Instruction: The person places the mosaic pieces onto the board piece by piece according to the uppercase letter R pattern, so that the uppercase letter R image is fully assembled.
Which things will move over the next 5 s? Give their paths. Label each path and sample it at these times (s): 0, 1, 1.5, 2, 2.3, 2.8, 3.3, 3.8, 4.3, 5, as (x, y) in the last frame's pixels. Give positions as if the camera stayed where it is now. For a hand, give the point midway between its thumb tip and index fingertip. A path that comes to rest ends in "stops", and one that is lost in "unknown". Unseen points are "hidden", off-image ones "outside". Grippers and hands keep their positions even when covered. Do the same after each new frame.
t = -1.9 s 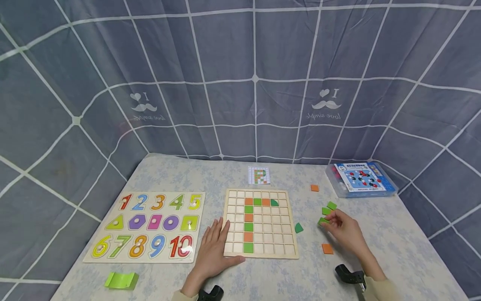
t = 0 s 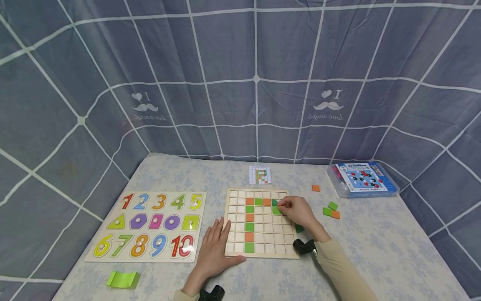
right hand: (275, 208) (275, 211) (279, 211) (291, 213) (294, 215) (297, 218) (297, 223) (297, 227) (301, 230) (297, 226)

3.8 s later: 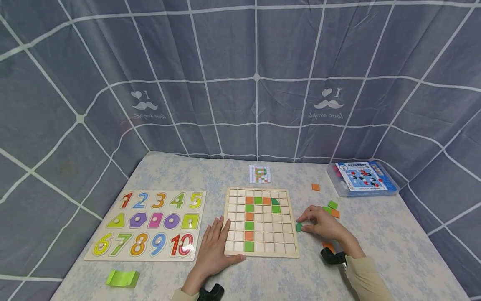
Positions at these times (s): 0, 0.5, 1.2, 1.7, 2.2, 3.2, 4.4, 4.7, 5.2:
dark green quarter-circle tile: (299, 227) (301, 227) (300, 223) (294, 217) (282, 213) (276, 218) stops
right hand: (297, 226) (301, 229) (297, 225) (290, 218) (281, 215) (276, 217) stops

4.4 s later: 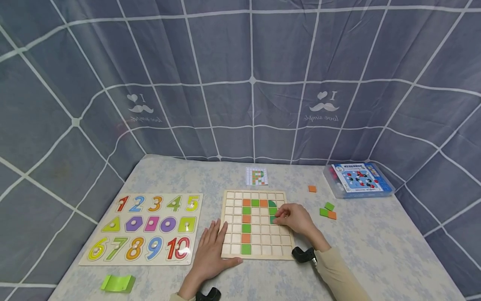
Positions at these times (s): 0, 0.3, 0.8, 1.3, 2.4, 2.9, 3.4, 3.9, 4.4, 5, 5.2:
light green square tile: (324, 212) (324, 212) (324, 212) (324, 212) hidden (324, 211) (324, 212) (323, 213) (321, 214) (319, 212) (311, 211)
right hand: (272, 220) (273, 219) (273, 220) (281, 215) (317, 207) (319, 211) (320, 214) (320, 215) (319, 215) (316, 213) (309, 212)

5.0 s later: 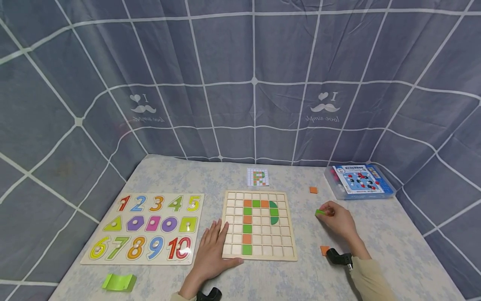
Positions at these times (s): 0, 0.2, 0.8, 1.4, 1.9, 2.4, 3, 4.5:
light green square tile: (320, 212) (313, 211) (278, 210) (258, 218) stops
right hand: (317, 213) (310, 213) (277, 212) (257, 218) (255, 220) (255, 220) (255, 220) (312, 238)

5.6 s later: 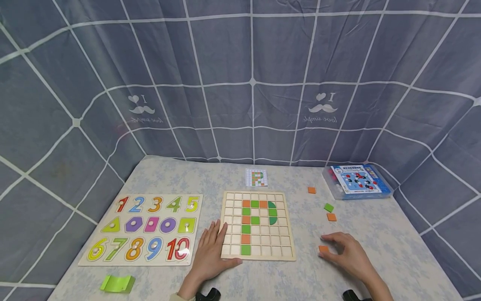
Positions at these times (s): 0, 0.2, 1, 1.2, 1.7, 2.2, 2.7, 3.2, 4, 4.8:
orange square tile: (324, 249) (324, 249) (324, 250) (325, 250) (326, 249) (326, 248) (299, 228) (274, 215) (265, 220) (265, 220)
right hand: (317, 247) (318, 248) (320, 252) (320, 253) (321, 252) (320, 250) (296, 231) (270, 218) (261, 221) (262, 220)

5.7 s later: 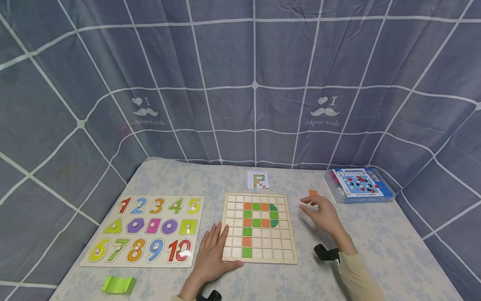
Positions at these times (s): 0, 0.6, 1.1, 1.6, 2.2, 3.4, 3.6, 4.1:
orange square tile: (333, 220) (333, 220) (333, 220) (333, 219) (333, 220) (334, 222) (327, 220) (290, 217)
right hand: (299, 204) (322, 206) (326, 213) (327, 219) (328, 222) (329, 224) (321, 222) (287, 220)

